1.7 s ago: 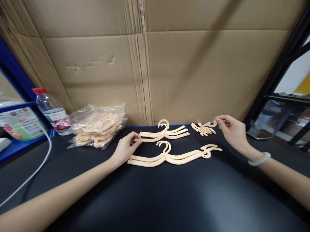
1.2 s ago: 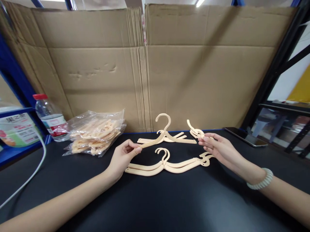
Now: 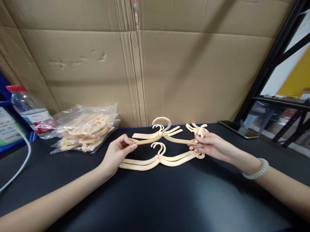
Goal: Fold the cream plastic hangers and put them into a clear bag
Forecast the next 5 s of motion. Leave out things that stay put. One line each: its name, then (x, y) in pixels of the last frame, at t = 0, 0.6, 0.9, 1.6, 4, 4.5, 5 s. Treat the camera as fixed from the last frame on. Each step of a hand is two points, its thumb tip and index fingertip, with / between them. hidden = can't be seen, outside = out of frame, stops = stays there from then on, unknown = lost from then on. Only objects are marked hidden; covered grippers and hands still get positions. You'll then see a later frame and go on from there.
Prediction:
cream plastic hanger: (163, 133) (164, 132) (162, 130) (161, 166) (159, 155) (158, 155) (158, 152)
cream plastic hanger with end clip: (160, 161) (160, 161) (160, 161) (160, 161) (159, 151) stops
cream plastic hanger with end clip: (160, 157) (160, 157) (160, 157) (160, 157) (158, 148) stops
cream hanger end clip: (201, 133) (204, 131) (203, 130) (206, 153) (202, 151) stops
left hand: (139, 145)/(131, 147) (140, 145)/(132, 147) (141, 147)/(135, 148) (130, 176)/(129, 180) (147, 176)/(155, 170) (141, 155)/(145, 151) (146, 164)/(149, 147)
right hand: (194, 137)/(198, 140) (192, 139)/(199, 139) (193, 135)/(196, 137) (207, 149)/(207, 148) unknown

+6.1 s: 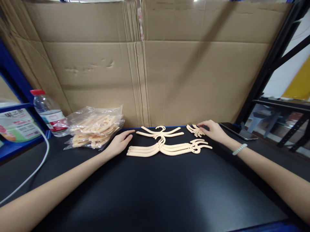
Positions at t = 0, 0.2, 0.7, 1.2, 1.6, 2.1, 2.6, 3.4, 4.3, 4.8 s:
cream plastic hanger: (161, 134) (160, 134) (160, 135) (159, 135) (159, 130) (163, 125) (164, 127) (164, 131) (164, 126) (159, 141)
cream hanger end clip: (200, 130) (199, 130) (199, 130) (197, 128) (201, 120) (204, 119) (199, 131) (198, 133) (201, 129) (199, 129)
left hand: (133, 135)/(136, 131) (135, 138)/(138, 131) (135, 138)/(139, 135) (138, 141)/(139, 140) (136, 136)/(134, 136) (138, 136)/(134, 137) (138, 138)/(134, 139) (138, 140)/(133, 140) (138, 139)/(134, 139) (146, 153)/(150, 150)
right hand: (198, 127)/(195, 127) (197, 131)/(194, 129) (201, 135)/(195, 133) (199, 127)/(197, 128) (204, 118)/(204, 119) (198, 128)/(198, 126) (192, 133)/(193, 136) (190, 139)/(195, 140) (191, 135)/(196, 136) (190, 135)/(195, 135)

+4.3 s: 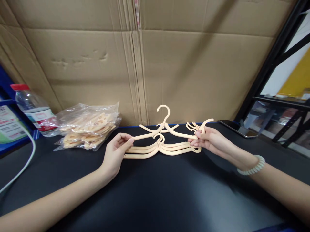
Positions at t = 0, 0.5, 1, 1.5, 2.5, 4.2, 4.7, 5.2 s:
cream plastic hanger: (164, 125) (159, 140) (160, 152) stops
cream hanger end clip: (203, 128) (201, 128) (204, 159) (206, 170) (211, 147) (202, 147) stops
left hand: (136, 140)/(132, 139) (145, 154)/(149, 151) (142, 162)/(145, 161) (144, 162)/(147, 161) (144, 158)/(150, 145) (145, 158)/(150, 150) stops
right hand: (192, 134)/(198, 135) (192, 134)/(196, 134) (206, 121)/(217, 129) (188, 168)/(193, 162) (184, 152)/(177, 145) unknown

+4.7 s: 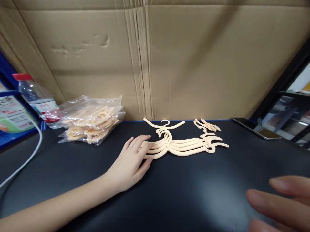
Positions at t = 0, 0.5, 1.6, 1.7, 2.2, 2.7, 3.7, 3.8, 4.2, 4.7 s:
cream plastic hanger: (164, 127) (164, 127) (164, 127) (164, 127) (167, 116) (170, 149) (159, 143) (159, 143) (159, 145) (161, 149)
cream hanger end clip: hidden hidden (205, 127) (205, 127) (204, 126) (193, 128) (213, 131) (214, 131) (213, 134) (209, 136)
left hand: (149, 156)/(154, 149) (148, 158)/(155, 150) (157, 127)/(158, 123) (158, 127)/(158, 125) (158, 117)/(158, 118) (155, 157)/(155, 154) (152, 153)/(153, 149) (152, 153)/(153, 149) (152, 152)/(153, 149) (152, 154)/(154, 152)

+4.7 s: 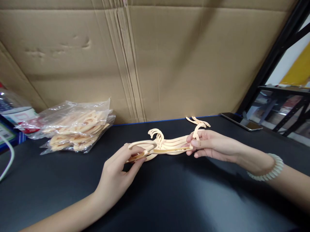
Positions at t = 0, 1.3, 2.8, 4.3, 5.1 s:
cream plastic hanger: (160, 149) (160, 149) (160, 149) (165, 136) (163, 136)
cream plastic hanger: (160, 152) (160, 152) (160, 152) (166, 139) (164, 138)
cream plastic hanger: (149, 151) (148, 147) (162, 154) (166, 141) (166, 141)
cream plastic hanger with end clip: (159, 146) (159, 146) (159, 146) (164, 134) (163, 133)
cream plastic hanger with end clip: (159, 142) (159, 142) (159, 142) (163, 131) (162, 130)
cream hanger end clip: (197, 133) (198, 130) (205, 148) (210, 136) (209, 137)
left hand: (142, 156)/(144, 155) (142, 156)/(144, 152) (146, 164)/(152, 166) (151, 172)/(159, 157) (149, 174)/(160, 165)
right hand: (189, 145)/(187, 144) (186, 144)/(188, 141) (200, 151)/(200, 153) (183, 144)/(176, 131) (182, 145)/(178, 146)

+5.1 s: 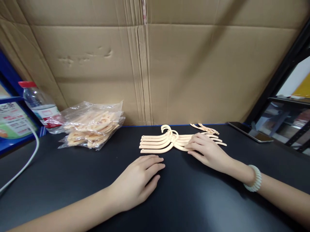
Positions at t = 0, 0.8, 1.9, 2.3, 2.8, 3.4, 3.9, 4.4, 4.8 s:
cream plastic hanger: (173, 145) (173, 144) (172, 144) (172, 144) (172, 144) (172, 144) (172, 143) (183, 136) (189, 138)
cream hanger end clip: hidden hidden (211, 131) (215, 130) (172, 137) (145, 155) (139, 148) (129, 141) (130, 140)
left hand: (157, 175)/(167, 167) (156, 173)/(162, 163) (156, 173)/(163, 165) (156, 173)/(163, 166) (166, 172)/(166, 157) (159, 160)/(154, 167) (154, 157)/(151, 158) (143, 147)/(142, 146) (142, 146)/(140, 149)
right hand: (189, 150)/(185, 151) (188, 147)/(185, 149) (215, 133)/(209, 130) (215, 129)/(214, 131) (182, 146)/(185, 144) (181, 156)/(181, 152) (187, 148)/(190, 150) (191, 142)/(188, 141) (193, 143)/(189, 142)

